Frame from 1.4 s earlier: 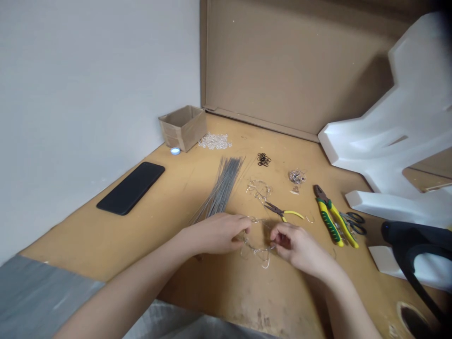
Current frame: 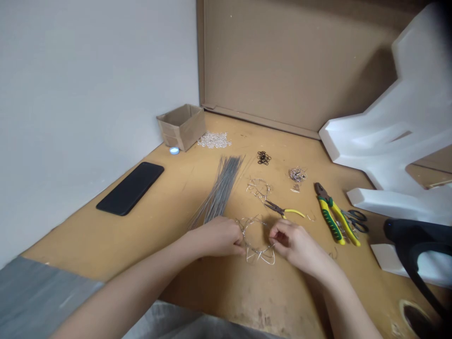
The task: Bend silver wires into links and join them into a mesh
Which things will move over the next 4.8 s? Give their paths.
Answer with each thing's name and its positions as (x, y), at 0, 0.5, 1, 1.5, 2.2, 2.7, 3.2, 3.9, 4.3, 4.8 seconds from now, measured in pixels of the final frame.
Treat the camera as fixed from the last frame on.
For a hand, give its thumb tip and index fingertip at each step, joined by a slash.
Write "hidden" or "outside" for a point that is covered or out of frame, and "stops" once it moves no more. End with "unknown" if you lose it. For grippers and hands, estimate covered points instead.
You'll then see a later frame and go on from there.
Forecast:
left hand: (244, 252)/(230, 252) (243, 244)/(234, 244) (241, 226)/(249, 228) (246, 231)/(252, 228) (237, 244)/(259, 227) (258, 265)/(262, 222) (253, 252)/(260, 229) (254, 252)/(261, 227) (257, 259)/(261, 225) (256, 229)/(260, 223)
right hand: (277, 240)/(273, 242) (279, 242)/(274, 243) (265, 270)/(256, 259) (276, 253)/(268, 248) (273, 267)/(268, 266) (262, 259)/(264, 259) (280, 223)/(274, 222) (275, 233)/(267, 226) (275, 234)/(267, 233) (278, 222)/(274, 222)

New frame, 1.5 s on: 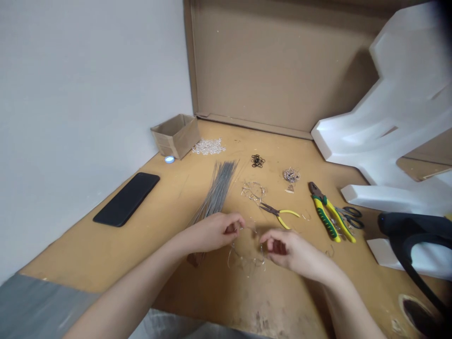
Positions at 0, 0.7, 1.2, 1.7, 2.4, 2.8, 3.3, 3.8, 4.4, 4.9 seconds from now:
silver wire mesh ring: (246, 250) (249, 250) (248, 245) (256, 237) (252, 235) (253, 235) (255, 236) (248, 241) (245, 243) (244, 241)
left hand: (239, 234)/(245, 231) (230, 247)/(252, 229) (252, 267)/(255, 224) (246, 254)/(252, 231) (247, 255)/(254, 229) (249, 261)/(253, 227) (247, 231)/(252, 225) (242, 221)/(249, 222) stops
right hand: (269, 254)/(261, 249) (268, 269)/(262, 267) (256, 261)/(257, 261) (271, 224)/(267, 223) (267, 234)/(259, 227) (267, 235)/(259, 235) (269, 223)/(266, 224) (263, 224)/(260, 227) (263, 225)/(259, 228) (265, 224)/(263, 226)

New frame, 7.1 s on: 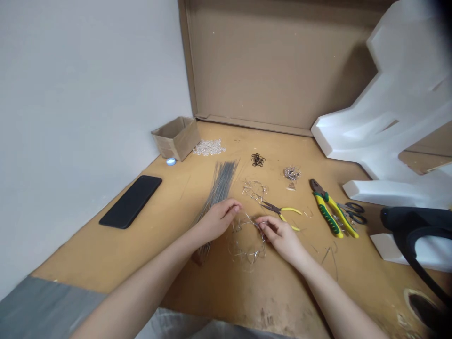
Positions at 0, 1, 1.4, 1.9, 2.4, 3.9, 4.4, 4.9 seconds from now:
silver wire mesh ring: (247, 241) (246, 238) (246, 239) (247, 240) (246, 244) (246, 258) (250, 259) (252, 259)
left hand: (239, 207)/(242, 211) (225, 251)/(244, 216) (229, 237)/(245, 215) (240, 211)/(235, 224) (244, 219)/(244, 219) (238, 229)/(239, 230) (238, 221)/(242, 224) (252, 236)/(244, 240)
right hand: (260, 224)/(256, 224) (256, 252)/(256, 210) (256, 250)/(254, 213) (263, 235)/(254, 213) (263, 231)/(249, 219) (254, 235)/(245, 238) (258, 234)/(248, 229) (293, 206)/(287, 201)

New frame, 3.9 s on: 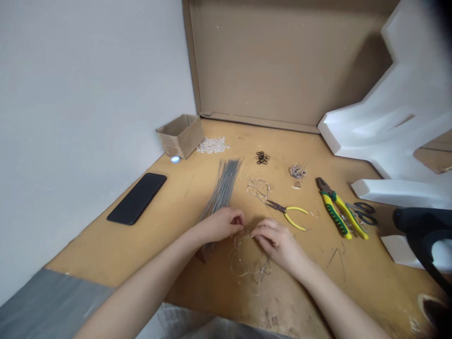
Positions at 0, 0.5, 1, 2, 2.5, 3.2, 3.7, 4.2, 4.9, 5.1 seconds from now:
long thin silver wire: hidden hidden hidden hidden hidden hidden hidden hidden (284, 151) (306, 136)
left hand: (243, 228)/(243, 229) (242, 220)/(246, 223) (257, 235)/(249, 239) (248, 227)/(240, 234) (185, 184)/(186, 189) (198, 188)/(197, 186) (215, 182)/(214, 181) (218, 184)/(216, 183) (240, 181)/(239, 182) (261, 177)/(257, 182)
right hand: (258, 234)/(250, 237) (263, 233)/(253, 228) (299, 205)/(293, 200) (296, 233)/(294, 238) (288, 224)/(289, 211) (262, 202)/(259, 205) (245, 167)/(250, 164) (242, 160)/(246, 159) (287, 146)/(286, 144) (303, 146)/(297, 142)

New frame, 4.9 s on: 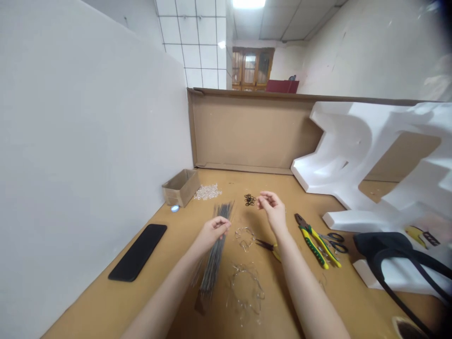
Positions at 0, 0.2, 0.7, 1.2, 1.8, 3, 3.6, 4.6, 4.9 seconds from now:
yellow needle-nose pliers: (273, 249) (273, 249) (273, 249) (273, 249) (273, 249) (273, 246) (274, 214) (262, 216) (263, 216)
long thin silver wire: (259, 200) (269, 191) (270, 191) (273, 190) (263, 177) (262, 181) (258, 177) (264, 176) (271, 190)
left hand: (230, 225)/(230, 226) (245, 221)/(243, 225) (252, 232)/(252, 238) (253, 232)/(252, 236) (252, 229)/(250, 231) (252, 221)/(248, 222) (248, 220)/(248, 219) (250, 219)/(248, 219) (252, 225)/(252, 226)
right hand: (260, 197)/(260, 194) (267, 198)/(265, 194) (268, 197)/(266, 193) (269, 195)/(268, 191) (254, 212)/(249, 202) (280, 259)/(273, 247) (272, 225)/(266, 217) (264, 228)/(254, 218) (266, 228)/(254, 220)

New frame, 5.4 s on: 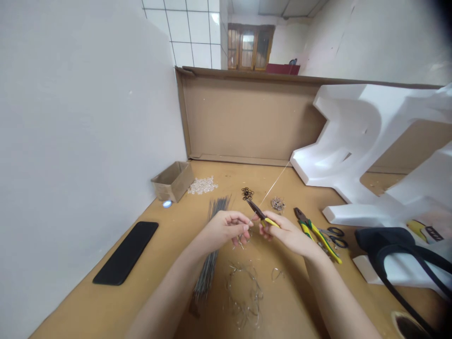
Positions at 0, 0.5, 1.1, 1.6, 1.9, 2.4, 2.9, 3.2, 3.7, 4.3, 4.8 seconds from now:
yellow needle-nose pliers: (263, 217) (264, 217) (264, 216) (263, 216) (264, 217) (262, 215) (260, 214) (260, 217) (257, 225) stops
long thin silver wire: (272, 187) (272, 188) (273, 188) (272, 189) (271, 187) (271, 190) (250, 217) (246, 220) (244, 234) (248, 229) (247, 227)
left hand: (252, 228)/(251, 227) (251, 229)/(251, 227) (251, 229)/(251, 228) (251, 229)/(252, 228) (250, 229)/(252, 228) (251, 228)/(251, 228) (253, 223)/(249, 228) (249, 224)/(246, 228) (246, 234)/(242, 237) (250, 237)/(245, 241) (249, 236)/(244, 240)
right hand: (265, 228)/(252, 219) (265, 227)/(254, 221) (261, 222)/(259, 227) (265, 215)/(267, 229) (266, 213)/(261, 230) (265, 215)/(266, 231) (257, 213)/(262, 225) (260, 210)/(256, 228) (258, 219)/(256, 236) (253, 226)/(255, 231) (255, 222)/(257, 230)

